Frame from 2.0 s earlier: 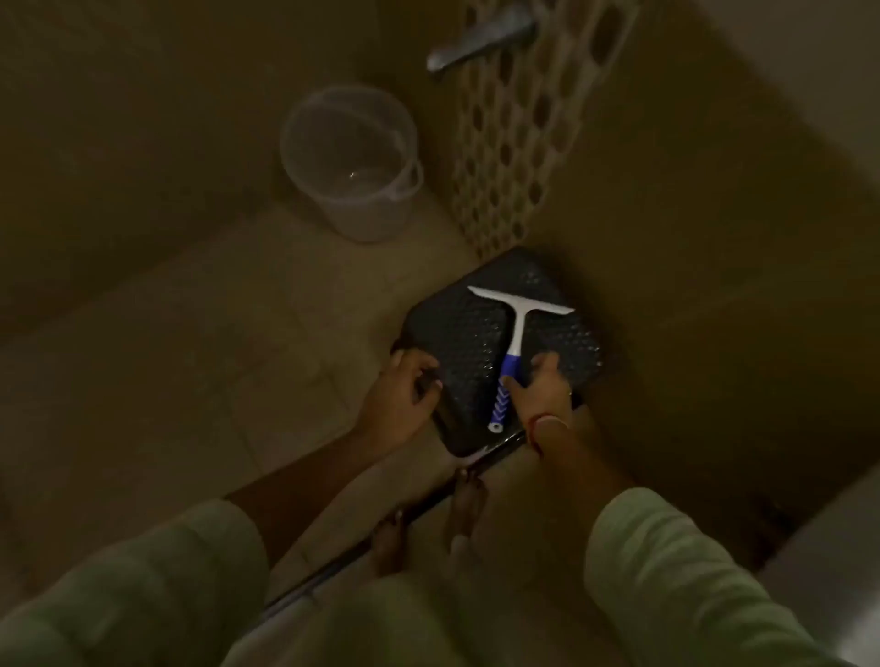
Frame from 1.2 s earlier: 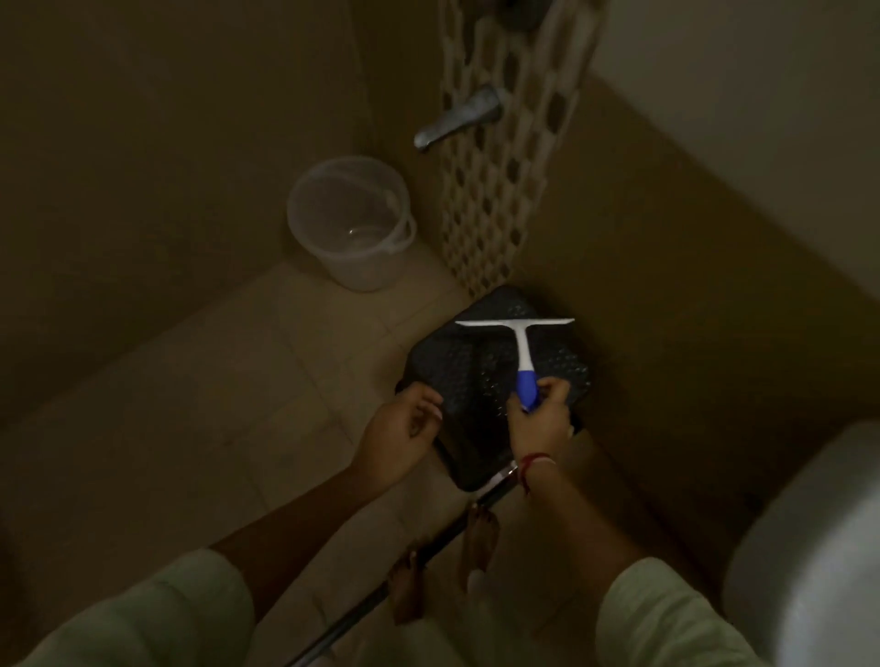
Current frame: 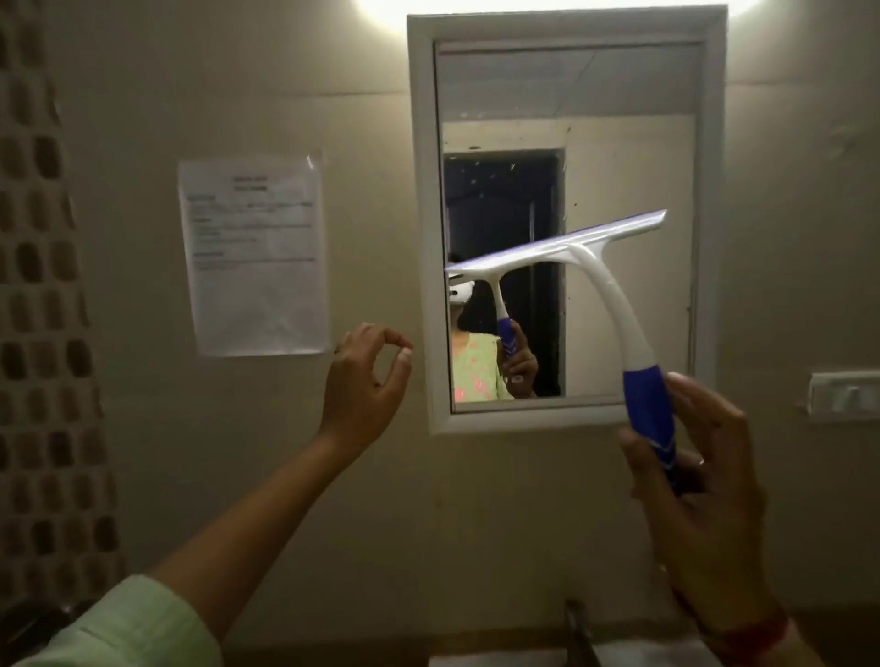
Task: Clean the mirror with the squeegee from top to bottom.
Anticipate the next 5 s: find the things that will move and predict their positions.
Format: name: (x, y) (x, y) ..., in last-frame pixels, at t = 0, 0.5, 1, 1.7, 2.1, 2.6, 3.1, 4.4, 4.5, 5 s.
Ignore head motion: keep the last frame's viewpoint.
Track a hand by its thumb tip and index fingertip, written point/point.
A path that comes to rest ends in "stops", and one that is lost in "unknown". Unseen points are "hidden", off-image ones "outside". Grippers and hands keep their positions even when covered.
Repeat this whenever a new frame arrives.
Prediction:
white squeegee with blue handle: (633, 341) (612, 124) (539, 95) (538, 159) (539, 184) (542, 209) (543, 217) (539, 259) (538, 239) (535, 276)
left hand: (403, 348)/(405, 351) (428, 254)/(410, 224) (430, 227)/(421, 191) (425, 235)/(420, 196) stops
right hand: (620, 438)/(666, 374) (595, 198)/(632, 138) (532, 142)/(554, 106) (527, 214)/(552, 166) (527, 240)/(549, 192) (530, 265)/(556, 217) (531, 278)/(556, 229) (528, 316)/(553, 274) (531, 295)/(558, 254) (530, 334)/(547, 296)

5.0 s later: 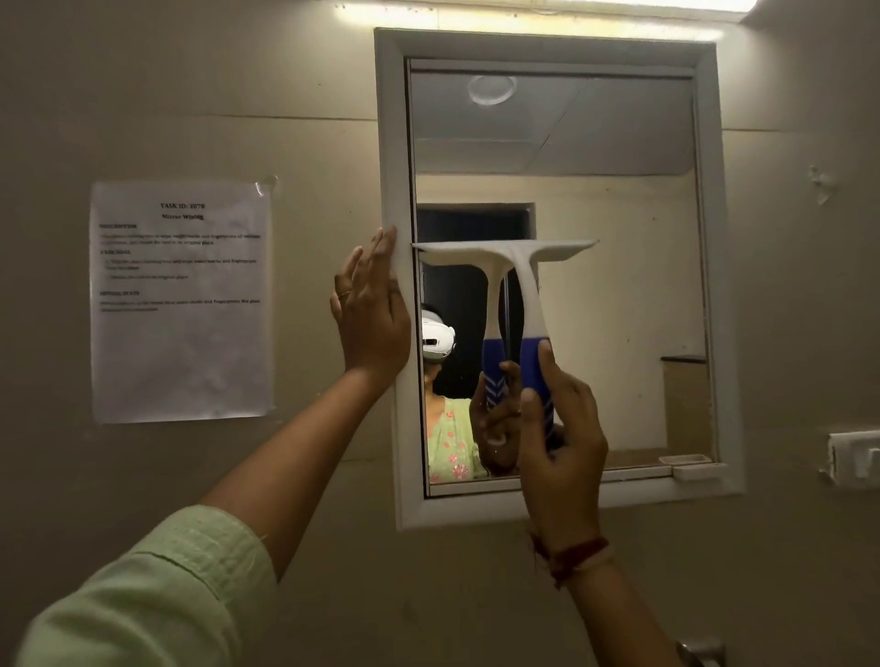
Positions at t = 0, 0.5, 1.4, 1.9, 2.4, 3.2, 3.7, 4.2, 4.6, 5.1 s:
white squeegee with blue handle: (532, 320) (536, 376) (539, 426) (539, 479) (540, 513) (536, 527) (541, 571) (537, 584) (537, 592) (538, 600)
left hand: (390, 272)/(387, 231) (390, 273)/(387, 233) (389, 271)/(390, 238) (387, 281)/(382, 258) (388, 282)/(374, 260) (387, 291)/(351, 262) stops
right hand: (529, 396)/(549, 346) (530, 448)/(548, 402) (546, 498)/(543, 456) (542, 553)/(559, 524) (550, 603)/(524, 594) (537, 606)/(502, 628) (544, 648)/outside outside outside outside

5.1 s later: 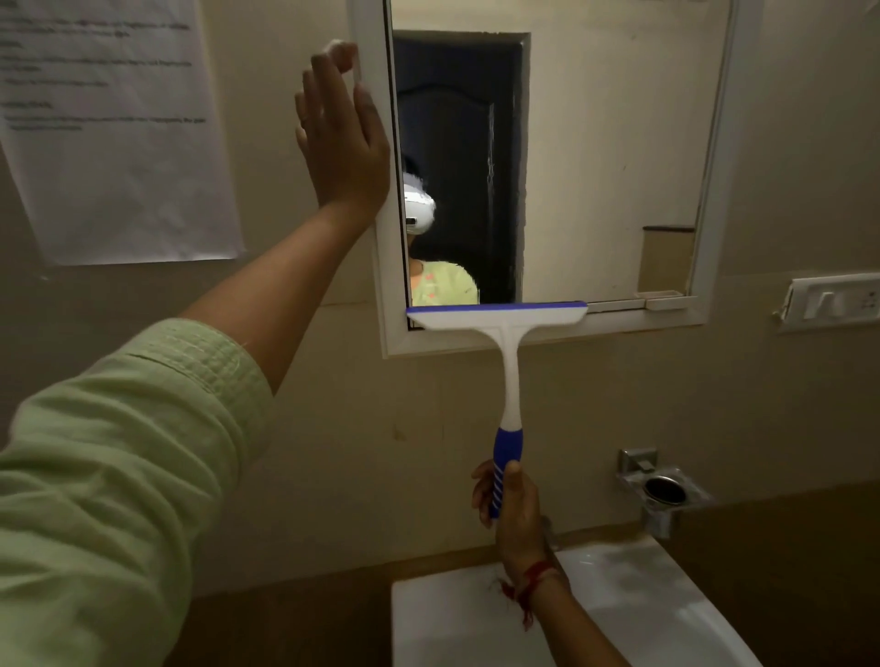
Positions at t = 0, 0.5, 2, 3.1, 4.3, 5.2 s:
white squeegee with blue handle: (512, 408) (659, 50) outside (622, 93) (618, 141) (604, 239)
left hand: (358, 96)/(310, 60) (364, 75)/(350, 17) (361, 91)/(358, 27) (362, 85)/(358, 78) (366, 91)/(363, 81) (363, 92)/(364, 79)
right hand: (511, 458)/(474, 475) (625, 170)/(653, 147) (623, 55)/outside (593, 195)/(642, 138) (589, 237)/(631, 183) (584, 324)/(615, 273)

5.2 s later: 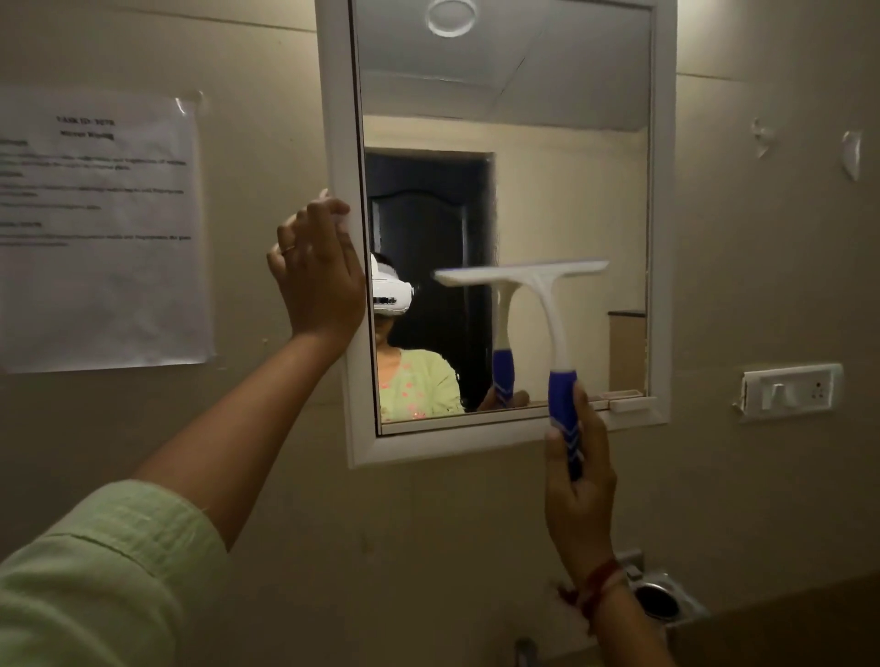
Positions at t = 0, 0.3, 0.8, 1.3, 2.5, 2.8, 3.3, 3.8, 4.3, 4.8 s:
white squeegee with blue handle: (561, 352) (546, 441) (559, 476) (566, 477) (586, 456) (577, 504) (636, 172) (607, 44) (623, 59) (631, 72)
left hand: (337, 225)/(339, 212) (336, 223)/(338, 213) (335, 226)/(337, 214) (338, 225)/(336, 218) (328, 237)/(276, 216) (327, 229)/(280, 202) (338, 225)/(310, 201) (339, 227)/(327, 184) (342, 225)/(333, 181) (345, 228)/(334, 185)
right hand: (550, 433)/(573, 385) (539, 520)/(560, 474) (542, 556)/(560, 509) (545, 562)/(569, 513) (574, 536)/(598, 487) (566, 593)/(592, 543) (623, 261)/(654, 221) (607, 117)/(634, 68) (618, 130)/(648, 82) (629, 142)/(655, 93)

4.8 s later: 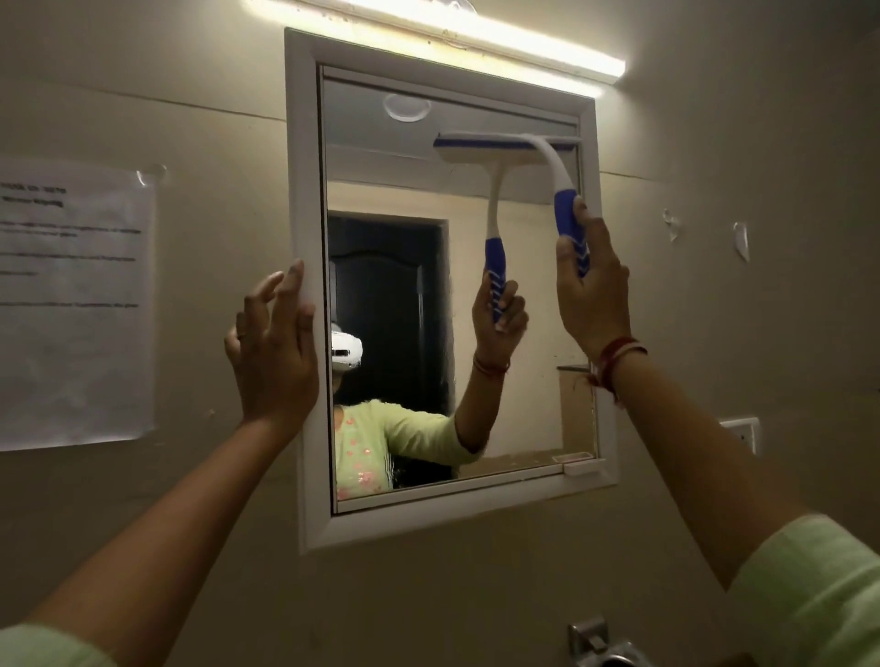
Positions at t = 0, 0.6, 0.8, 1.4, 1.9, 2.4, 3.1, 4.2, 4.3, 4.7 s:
white squeegee with blue handle: (562, 180) (562, 205) (564, 272) (565, 274) (569, 284) (572, 311) (571, 369) (576, 469) (578, 453) (572, 510)
right hand: (565, 235)/(583, 197) (561, 264)/(584, 228) (560, 335)/(581, 298) (559, 337)/(579, 302) (565, 346)/(584, 312) (569, 375)/(587, 341) (565, 440)/(581, 403) (572, 548)/(592, 504) (575, 531)/(590, 489) (567, 592)/(585, 545)

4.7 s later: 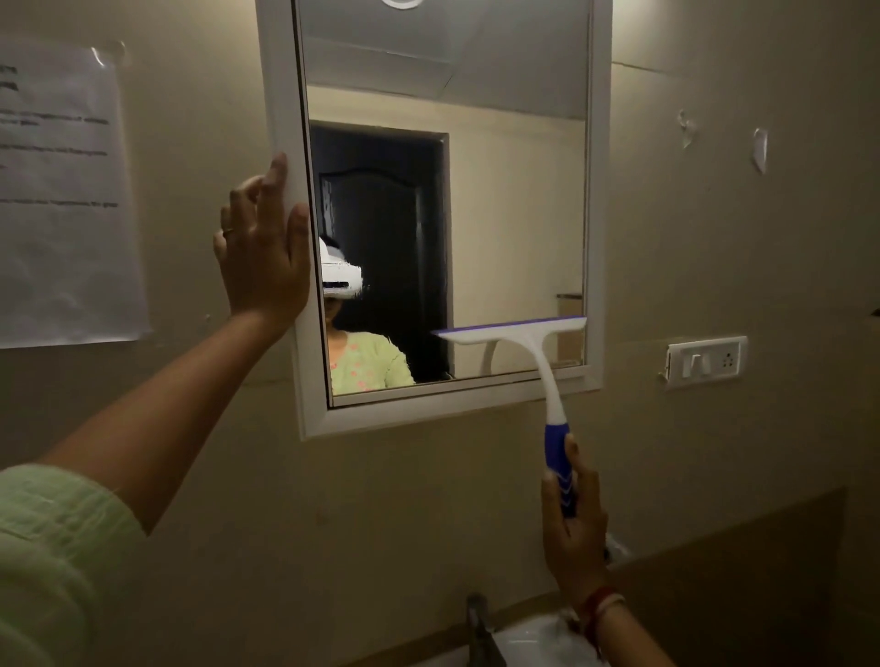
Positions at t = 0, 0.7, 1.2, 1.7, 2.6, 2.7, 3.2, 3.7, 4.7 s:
white squeegee with blue handle: (554, 406) (554, 407) (553, 435) (551, 451) (491, 16) outside outside outside (426, 72)
right hand: (544, 475)/(563, 434) (541, 483)/(559, 439) (537, 503)/(562, 465) (540, 521)/(562, 477) (483, 110)/(513, 56) (461, 89)/(483, 36) (414, 79)/(443, 18) (412, 86)/(442, 26) (416, 163)/(446, 96)

